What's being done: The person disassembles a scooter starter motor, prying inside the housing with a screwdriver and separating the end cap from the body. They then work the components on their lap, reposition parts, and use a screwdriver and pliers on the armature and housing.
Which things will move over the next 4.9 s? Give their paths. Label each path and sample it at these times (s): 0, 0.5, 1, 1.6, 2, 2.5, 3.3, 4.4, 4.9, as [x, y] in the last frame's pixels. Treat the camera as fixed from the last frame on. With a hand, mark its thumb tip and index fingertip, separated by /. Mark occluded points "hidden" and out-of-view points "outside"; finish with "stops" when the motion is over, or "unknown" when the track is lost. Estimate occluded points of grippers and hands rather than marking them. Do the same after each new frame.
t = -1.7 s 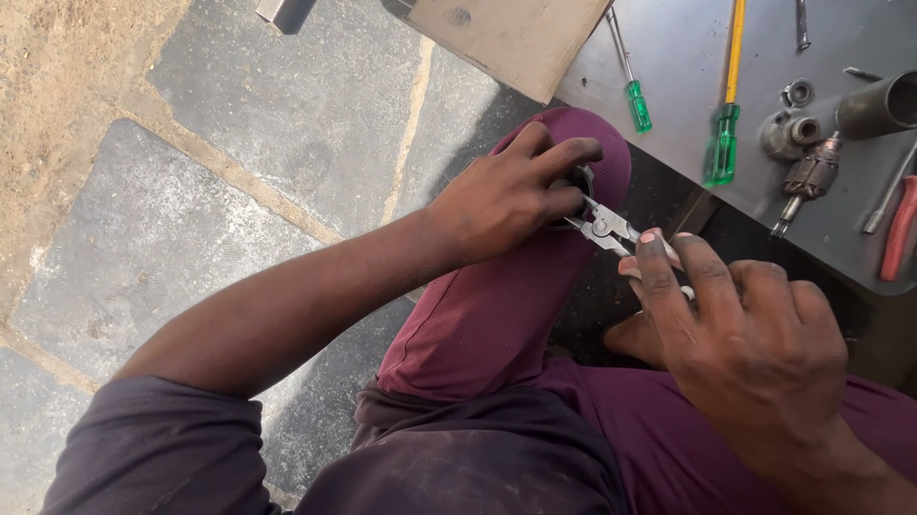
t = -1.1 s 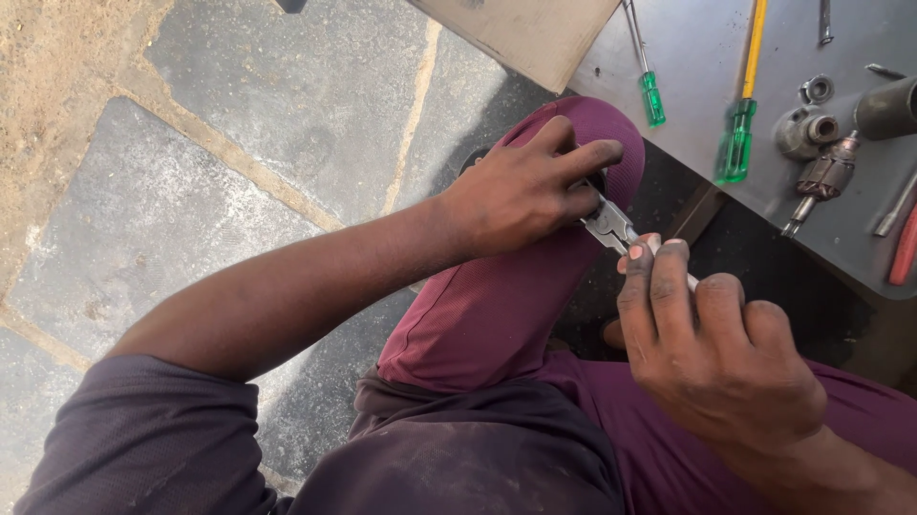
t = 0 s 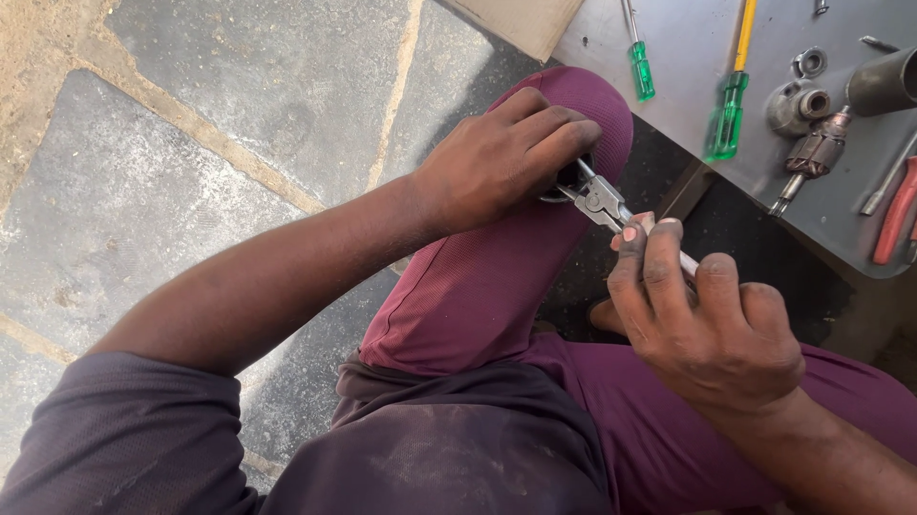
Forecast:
pink-handled circlip pliers: [608, 209] [607, 206] [607, 199] [605, 202] [606, 202] [606, 203] [606, 221] [600, 203] [590, 195]
starter motor end cap with brushes: [567, 180] [560, 184] [562, 186] [565, 187] [566, 176] [565, 173] [602, 180] [602, 180] [570, 147]
motor armature with shaft: [815, 153] [815, 153] [815, 153] [815, 153] [815, 153] [815, 153] [815, 153] [542, 96] [519, 172]
left hand: [562, 167]/[590, 129] [557, 170]/[591, 130] [565, 170]/[600, 131] [568, 169]/[604, 128] [560, 175]/[603, 119] [565, 162]/[607, 111] [819, 89]/[855, 70] [551, 165]/[577, 67] [526, 212]/[539, 148]
right hand: [628, 256]/[657, 239] [601, 285]/[657, 230] [613, 274]/[652, 216] [617, 261]/[650, 229] [610, 267]/[656, 235] [613, 272]/[653, 236] [637, 262]/[644, 266] [640, 250]/[638, 241] [627, 238]/[632, 237]

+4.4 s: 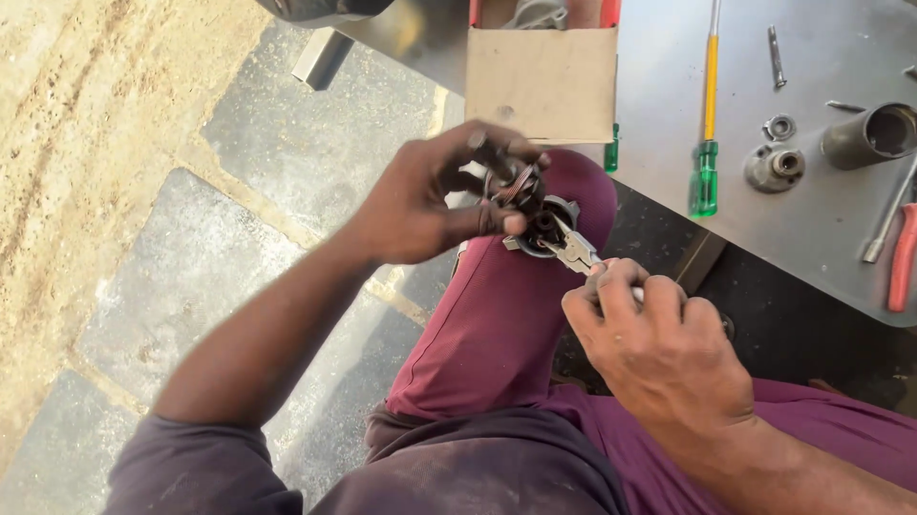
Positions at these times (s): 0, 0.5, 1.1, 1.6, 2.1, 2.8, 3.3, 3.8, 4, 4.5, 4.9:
pink-handled circlip pliers: [580, 256] [569, 250] [564, 249] [622, 301] [756, 109] stops
starter motor end cap with brushes: [542, 229] [537, 216] [544, 211] [555, 215] [542, 216] [746, 248] [722, 278] [703, 266] [685, 252] [680, 308] [654, 278]
motor armature with shaft: [512, 177] [507, 235] [507, 233] [514, 231] [518, 228] [842, 265] [775, 302] [741, 295] [733, 289] [715, 338] [672, 290]
left hand: [526, 230]/[538, 152] [518, 268]/[519, 215] [510, 251]/[524, 205] [522, 254]/[534, 199] [557, 279]/[523, 192] [670, 243]/[750, 158] [692, 215]/[762, 289] [679, 216]/[739, 274] [645, 207]/[737, 248] [686, 236]/[739, 305] [641, 209]/[691, 260]
right hand: [622, 295]/[617, 287] [608, 284]/[611, 284] [602, 284]/[602, 281] [661, 337]/[671, 285] [725, 154]/[785, 120] [788, 326]/[825, 261] [811, 374]/[836, 334] [804, 385]/[827, 346] [794, 394]/[830, 358] [772, 426]/[805, 397] [853, 198]/[842, 201]

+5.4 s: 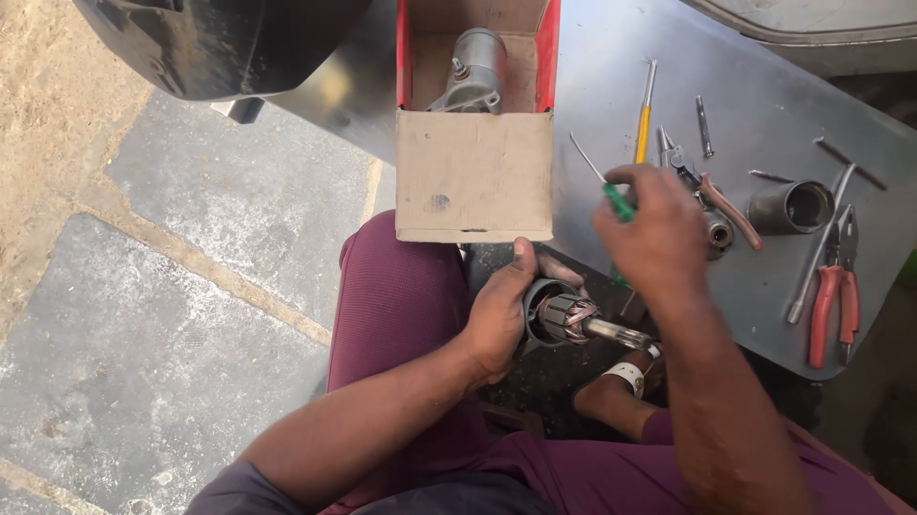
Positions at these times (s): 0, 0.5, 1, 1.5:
starter motor end cap with brushes: [543, 310] [707, 303] [686, 310] [692, 321]
motor armature with shaft: [572, 319] [748, 332] [720, 341] [722, 355]
small green screwdriver: [606, 187] outside [816, 306] [803, 301]
left hand: [518, 239]/[574, 283] [704, 216]/[739, 288] [685, 235]/[719, 307] [699, 246]/[724, 320]
right hand: [609, 208]/[618, 182] outside [853, 338]/[900, 312] [831, 340]/[871, 319]

